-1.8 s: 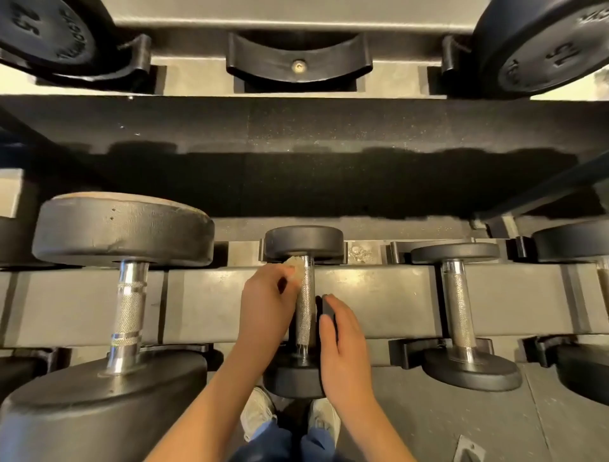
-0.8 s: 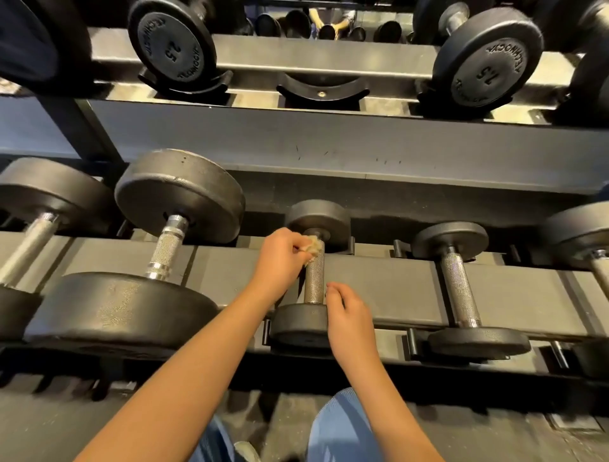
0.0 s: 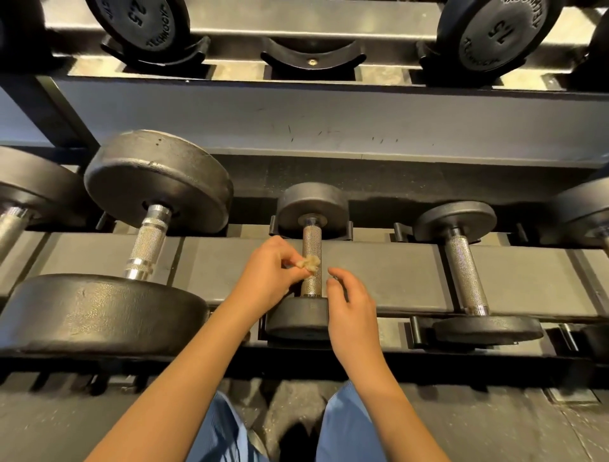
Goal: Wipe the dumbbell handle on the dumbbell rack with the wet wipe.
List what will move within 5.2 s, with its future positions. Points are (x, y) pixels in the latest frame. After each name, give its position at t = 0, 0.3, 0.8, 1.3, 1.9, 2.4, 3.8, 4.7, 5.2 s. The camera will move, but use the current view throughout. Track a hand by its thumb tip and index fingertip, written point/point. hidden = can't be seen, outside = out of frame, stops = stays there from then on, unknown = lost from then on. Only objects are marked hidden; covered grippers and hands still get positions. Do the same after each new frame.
crumpled wet wipe: (310, 264) (309, 252) (308, 266) (322, 244) (310, 230) (308, 228) (317, 258) (317, 248) (378, 274)
left hand: (314, 269)/(306, 273) (314, 254)/(307, 258) (313, 272)/(306, 270) (305, 235)/(312, 218) (294, 210)/(299, 188) (296, 214)/(300, 188) (297, 212)/(302, 190) (294, 215)/(298, 189) (332, 229)/(329, 202)
right hand: (333, 277)/(327, 262) (332, 277)/(325, 264) (335, 279)/(324, 267) (325, 242)/(323, 229) (313, 228)/(315, 220) (311, 225)/(314, 224) (311, 269)/(316, 263) (315, 246)/(316, 237) (378, 276)/(377, 267)

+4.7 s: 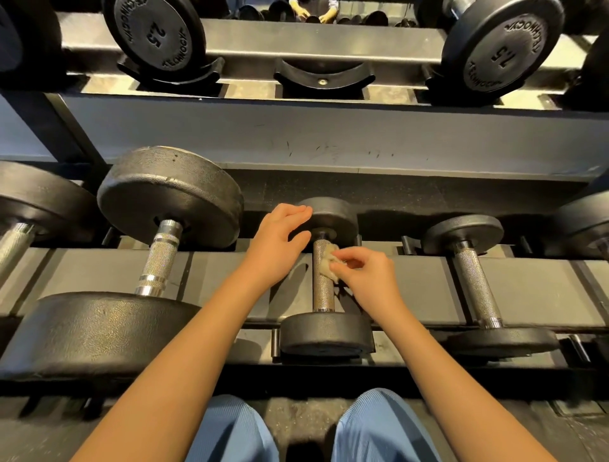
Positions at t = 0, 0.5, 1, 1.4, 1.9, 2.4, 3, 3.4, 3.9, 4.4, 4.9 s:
crumpled wet wipe: (329, 262) (392, 287) (471, 254) (481, 281) (489, 310) (483, 315) (473, 293) (470, 290) (481, 283) (469, 278) (476, 286)
left hand: (307, 229)/(310, 203) (346, 243)/(342, 216) (425, 294)/(425, 260) (423, 299)/(424, 257) (425, 299)/(425, 257) (424, 299)/(425, 256) (424, 298)/(424, 256) (428, 299)/(429, 263) (482, 286)/(485, 265) (472, 275)/(476, 263) (481, 281)/(484, 269)
right hand: (328, 260)/(328, 251) (392, 289)/(392, 280) (480, 249)/(476, 241) (485, 275)/(480, 269) (493, 311)/(496, 309) (490, 308)/(489, 306) (473, 285)/(472, 283) (473, 283)/(470, 277) (491, 281)/(481, 271) (522, 284)/(509, 274) (528, 283)/(511, 274)

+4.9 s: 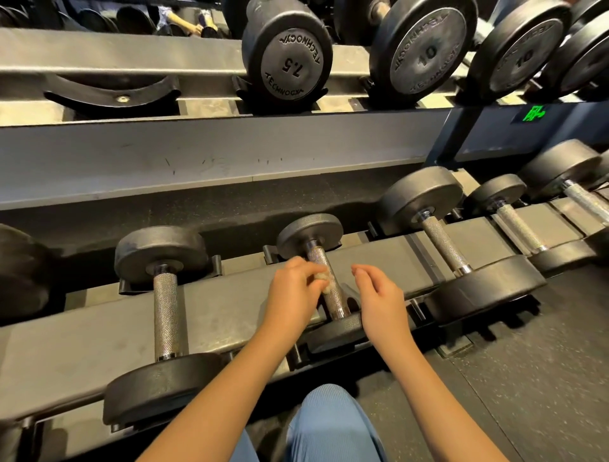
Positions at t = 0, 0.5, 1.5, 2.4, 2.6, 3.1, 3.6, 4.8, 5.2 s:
crumpled wet wipe: (324, 281) (331, 293) (427, 252) (439, 242) (438, 239) (438, 252) (454, 250) (443, 223) (448, 245)
left hand: (327, 275)/(329, 263) (332, 284)/(335, 272) (428, 251)/(430, 239) (443, 240)/(438, 228) (441, 237)/(437, 225) (443, 250)/(440, 241) (456, 250)/(456, 239) (431, 200)/(426, 176) (431, 202)/(427, 173)
right hand: (359, 268)/(350, 263) (362, 268)/(352, 263) (479, 253)/(486, 247) (494, 256)/(485, 240) (496, 254)/(487, 235) (485, 238)/(477, 223) (489, 234)/(474, 230) (439, 216)/(439, 217) (441, 239)/(448, 238)

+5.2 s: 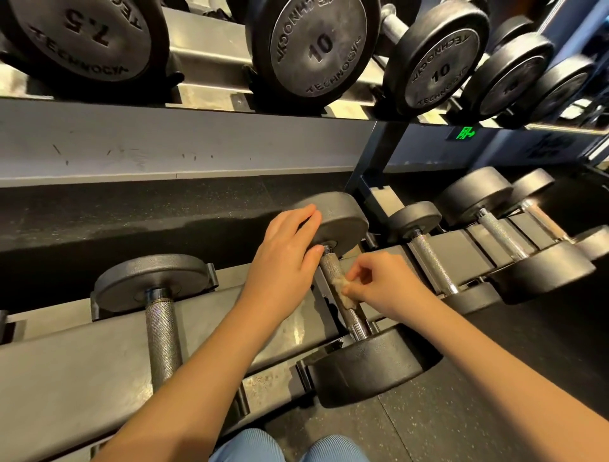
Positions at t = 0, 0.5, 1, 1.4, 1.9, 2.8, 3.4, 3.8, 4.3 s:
crumpled wet wipe: (345, 291) (342, 284) (351, 277) (341, 261) (353, 288) (353, 286) (373, 203) (385, 26) outside
left hand: (321, 240)/(318, 201) (319, 243)/(319, 203) (318, 243)/(318, 203) (317, 243)/(318, 204) (316, 241)/(318, 203) (312, 240)/(316, 205) (299, 167)/(304, 135) outside outside
right hand: (338, 285)/(346, 283) (337, 274)/(343, 272) (347, 274)/(352, 274) (339, 254)/(340, 252) (351, 282)/(353, 281) (360, 288)/(357, 285) (376, 186)/(374, 191) (385, 21)/(383, 24) outside

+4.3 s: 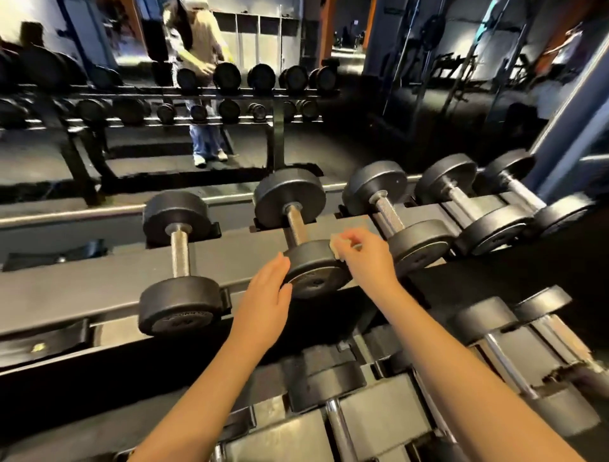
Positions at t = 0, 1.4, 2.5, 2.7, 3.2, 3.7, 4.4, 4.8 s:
crumpled wet wipe: (337, 246) (307, 227) (306, 226) (310, 246) (306, 245) (297, 225) (297, 211) (299, 213)
left hand: (290, 281)/(287, 253) (272, 199)/(271, 173) (267, 200)/(270, 177) stops
right hand: (337, 236)/(337, 241) (310, 222)/(312, 221) (308, 228)/(308, 223) (311, 247)/(312, 239) (310, 249)/(309, 241) (299, 228)/(298, 222) (299, 209)/(301, 211) (306, 215)/(304, 212)

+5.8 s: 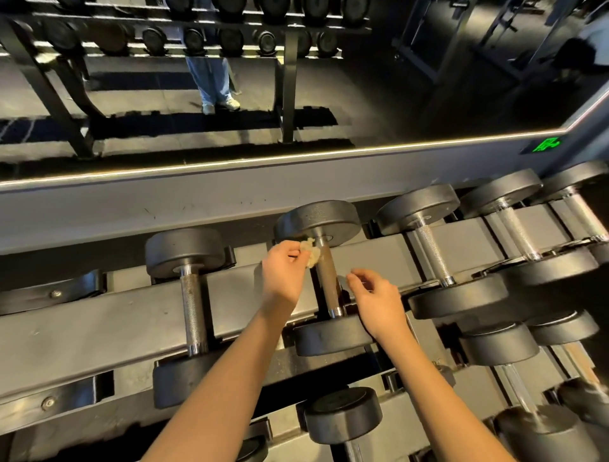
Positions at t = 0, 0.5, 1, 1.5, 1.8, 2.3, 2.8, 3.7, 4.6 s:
crumpled wet wipe: (310, 253) (322, 259) (319, 257) (322, 272) (333, 304) (334, 299) (330, 297) (334, 270) (330, 264)
left hand: (308, 248)/(310, 246) (322, 260)/(324, 256) (322, 257)/(325, 256) (326, 273)/(325, 275) (334, 306)/(331, 304) (333, 297)/(327, 294) (336, 295)/(328, 300) (314, 237)/(308, 214) (312, 237)/(309, 210)
right hand: (349, 273)/(347, 270) (356, 273)/(350, 277) (362, 272)/(356, 269) (367, 271)/(357, 278) (364, 273)/(357, 288) (366, 273)/(355, 280) (364, 275)/(354, 286) (340, 270)/(340, 265) (337, 265)/(338, 269)

